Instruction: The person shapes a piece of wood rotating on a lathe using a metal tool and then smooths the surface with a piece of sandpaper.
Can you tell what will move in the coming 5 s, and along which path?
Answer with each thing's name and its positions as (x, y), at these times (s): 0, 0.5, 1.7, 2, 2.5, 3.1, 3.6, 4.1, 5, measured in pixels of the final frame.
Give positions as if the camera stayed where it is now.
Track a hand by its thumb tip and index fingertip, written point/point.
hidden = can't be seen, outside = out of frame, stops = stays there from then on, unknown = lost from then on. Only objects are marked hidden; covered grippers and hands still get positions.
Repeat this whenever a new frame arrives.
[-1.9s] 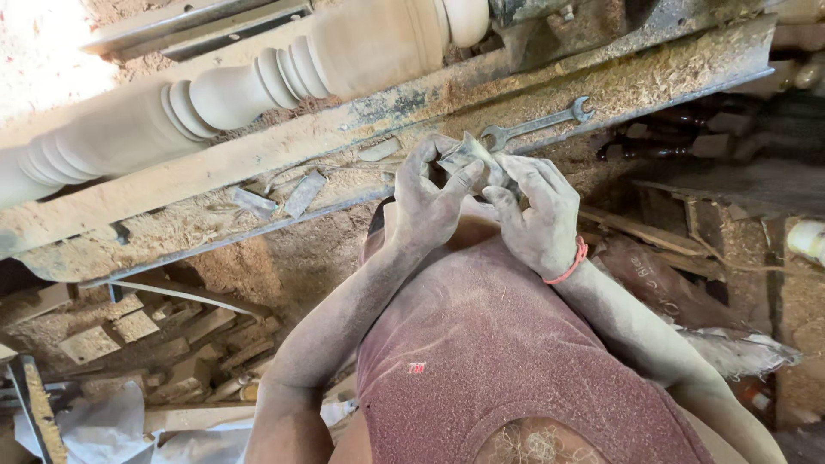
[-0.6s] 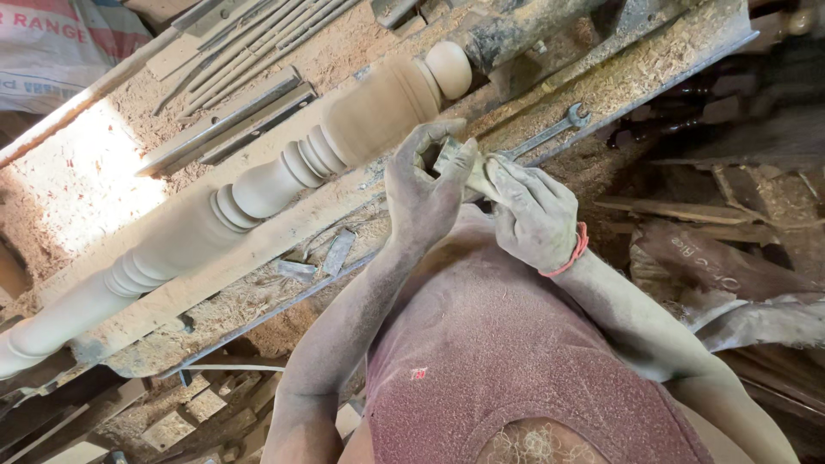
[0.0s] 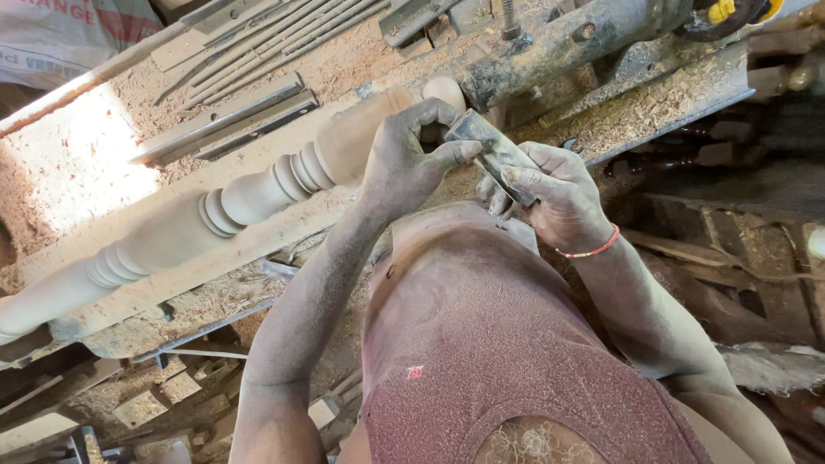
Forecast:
worn folded sandpaper: (494, 155) (486, 147) (490, 125) (487, 131) (484, 110) (463, 121) (459, 120) (461, 118) (451, 110)
left hand: (477, 149)/(467, 134) (462, 146)/(467, 107) (459, 97)/(479, 83) (445, 99)/(484, 83) (456, 96)/(463, 85) (433, 116)/(446, 98) (435, 138)/(445, 108) (438, 127)/(449, 103) (432, 118)/(431, 109)
right hand: (516, 168)/(497, 163) (500, 163)/(493, 166) (490, 142)/(491, 129) (495, 142)/(495, 149) (490, 129)/(494, 119) (464, 137)/(466, 107) (463, 140)/(459, 102) (463, 137)/(456, 100) (466, 137)/(464, 118)

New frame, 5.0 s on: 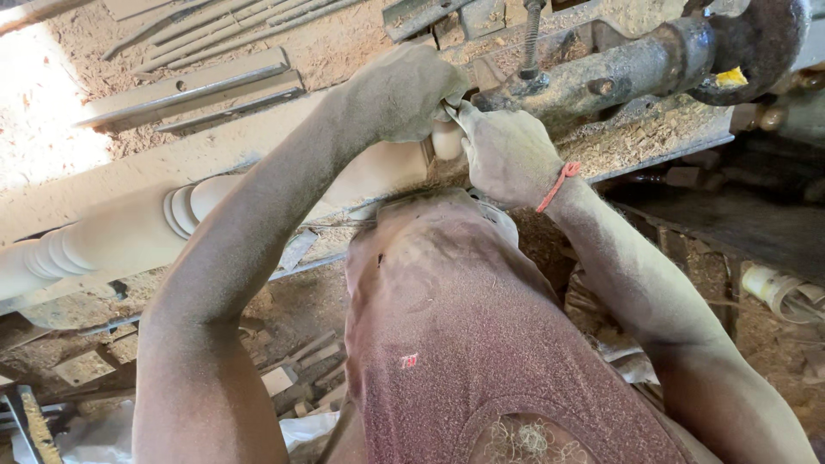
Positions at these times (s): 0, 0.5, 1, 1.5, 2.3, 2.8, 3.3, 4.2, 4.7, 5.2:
worn folded sandpaper: (455, 113) (452, 116) (449, 116) (446, 112) (463, 111) (463, 125) (488, 149) (501, 129) (477, 123) (465, 128)
left hand: (435, 118)/(435, 109) (418, 120)/(426, 111) (416, 117)/(425, 113) (418, 119)/(414, 114) (444, 106)/(440, 96) (457, 124)/(451, 107) (484, 110)/(475, 98) (469, 55)/(490, 63) (465, 96)/(461, 83) (438, 115)/(449, 114)
right hand: (466, 143)/(466, 123) (477, 145)/(458, 115) (480, 147)/(475, 132) (478, 142)/(477, 137) (464, 131)/(462, 110) (462, 143)/(461, 131) (502, 145)/(485, 136) (499, 139)/(497, 137) (477, 144)/(479, 128) (470, 147)/(469, 123)

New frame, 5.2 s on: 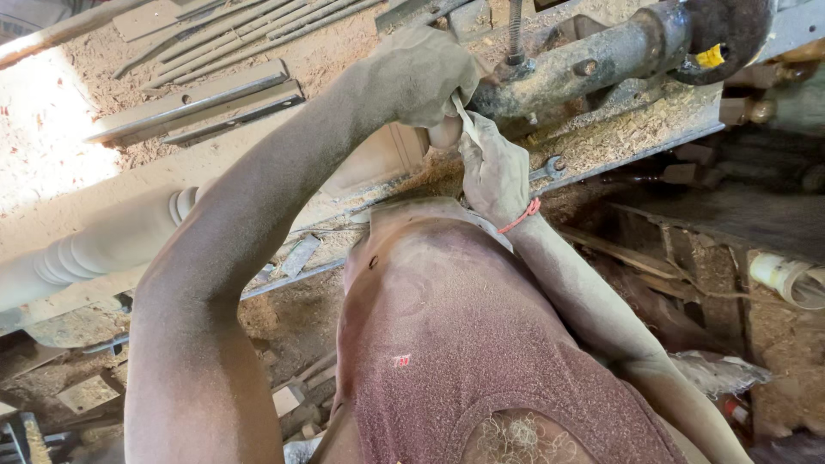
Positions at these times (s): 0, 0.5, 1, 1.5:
left hand: (436, 105)/(447, 104) (430, 113)/(437, 107) (442, 119)/(445, 108) (443, 121)/(440, 109)

